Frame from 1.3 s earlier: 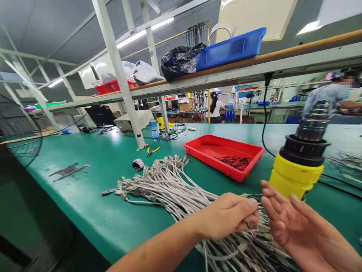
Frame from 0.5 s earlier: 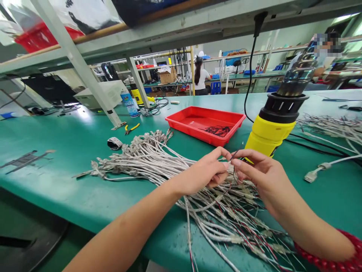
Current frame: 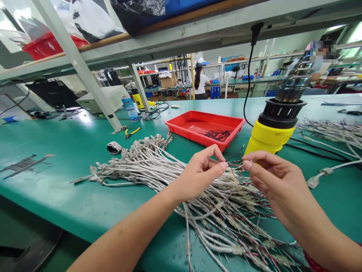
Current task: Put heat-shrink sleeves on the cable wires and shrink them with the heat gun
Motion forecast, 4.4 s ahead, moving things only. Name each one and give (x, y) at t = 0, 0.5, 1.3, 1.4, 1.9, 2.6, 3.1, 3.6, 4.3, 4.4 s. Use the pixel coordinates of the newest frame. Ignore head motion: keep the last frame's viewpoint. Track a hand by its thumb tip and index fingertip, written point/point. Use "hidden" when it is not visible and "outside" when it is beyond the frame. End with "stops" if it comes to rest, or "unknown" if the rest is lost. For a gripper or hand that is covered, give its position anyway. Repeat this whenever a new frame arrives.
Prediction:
grey cable with clear plug and black-sleeved wire: (229, 165) (226, 163) (234, 168) (234, 167) (231, 166) (224, 167) (226, 169) (212, 150) outside outside
left hand: (233, 163)/(221, 167) (227, 159)/(218, 161) (237, 171)/(224, 172) (237, 170)/(224, 172) (234, 168)/(228, 168) (233, 165)/(239, 174) (225, 168)/(221, 189) (215, 154)/(211, 171) outside/(239, 19) (274, 4)/(251, 23)
right hand: (241, 162)/(242, 163) (234, 167)/(233, 166) (239, 164)/(243, 169) (239, 164)/(243, 169) (244, 167)/(253, 169) (237, 176)/(231, 178) (226, 172)/(219, 161) (229, 169)/(219, 155) unknown

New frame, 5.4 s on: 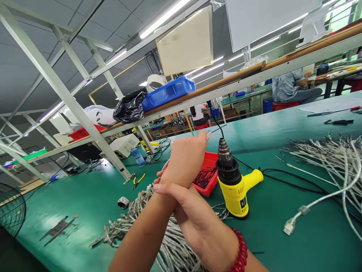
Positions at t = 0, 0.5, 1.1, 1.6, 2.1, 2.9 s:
grey cable with clear plug and black-sleeved wire: (208, 134) (208, 132) (209, 138) (204, 142) (201, 145) (211, 139)
left hand: (205, 140)/(200, 144) (205, 139)/(202, 142) (207, 142)/(204, 148) (201, 147)/(198, 152) (195, 152)/(195, 154) (207, 146)/(204, 149)
right hand: (154, 188)/(161, 175) (159, 192)/(166, 173) (165, 193)/(168, 173) (163, 197)/(165, 177) (158, 201)/(162, 184) (169, 191)/(172, 175)

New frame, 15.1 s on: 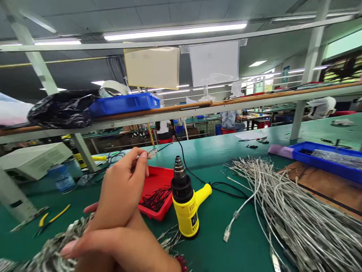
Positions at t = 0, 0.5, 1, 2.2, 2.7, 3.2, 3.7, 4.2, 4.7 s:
grey cable with clear plug and black-sleeved wire: (152, 153) (157, 165) (154, 164) (156, 168) (160, 160) (161, 161) (163, 160) (166, 159) (160, 161)
left hand: (147, 154)/(148, 164) (152, 165)/(157, 154) (155, 167)/(160, 158) (156, 167)/(150, 181) (158, 165)/(159, 172) (160, 164)/(164, 170) (160, 165)/(167, 168) (163, 163)/(169, 163) (156, 166)/(163, 167)
right hand: (48, 265)/(87, 209) (62, 257)/(88, 212) (66, 256)/(86, 221) (72, 254)/(88, 222) (90, 234)/(104, 203) (90, 235)/(103, 216) (92, 233)/(104, 218) (100, 225)/(111, 207) (85, 241)/(103, 214)

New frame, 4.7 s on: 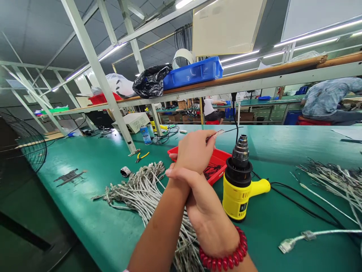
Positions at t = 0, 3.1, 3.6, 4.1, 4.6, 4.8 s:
grey cable with clear plug and black-sleeved wire: (219, 133) (145, 137) (176, 152) (172, 146) (210, 133) (226, 126)
left hand: (215, 137)/(220, 140) (141, 141)/(151, 136) (167, 159)/(179, 151) (163, 150)/(172, 156) (206, 134)/(201, 143) (223, 129)/(215, 138)

